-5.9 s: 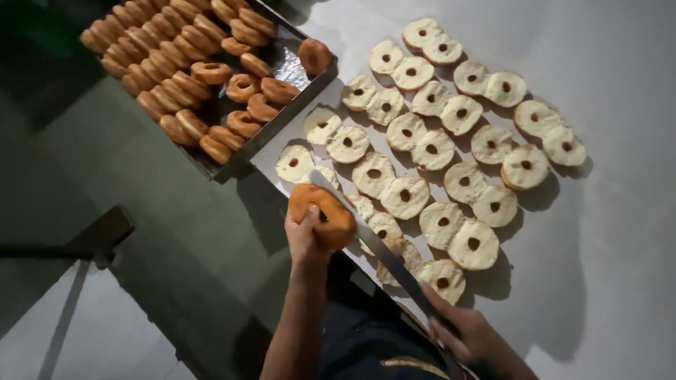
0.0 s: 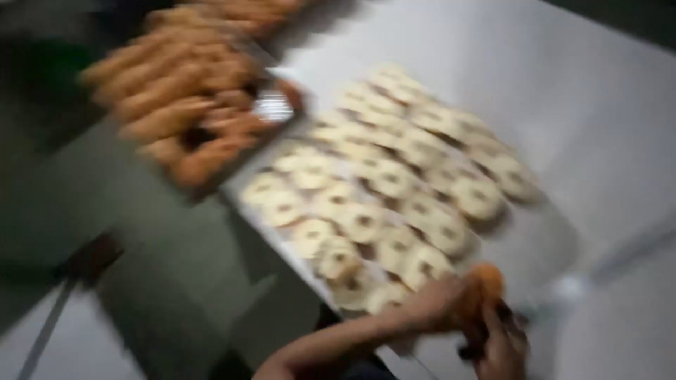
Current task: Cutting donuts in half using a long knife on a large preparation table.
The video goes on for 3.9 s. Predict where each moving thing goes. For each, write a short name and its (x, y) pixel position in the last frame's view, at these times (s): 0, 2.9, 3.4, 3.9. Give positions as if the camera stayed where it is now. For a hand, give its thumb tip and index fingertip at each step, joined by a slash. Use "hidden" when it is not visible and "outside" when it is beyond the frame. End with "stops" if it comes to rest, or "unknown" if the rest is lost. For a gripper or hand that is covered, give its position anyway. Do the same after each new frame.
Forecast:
golden-brown donut: hidden (130, 155) (130, 140) (197, 208)
left hand: (465, 317)/(472, 286) (142, 149)/(118, 153) (127, 141)/(108, 139) (178, 207)/(203, 190)

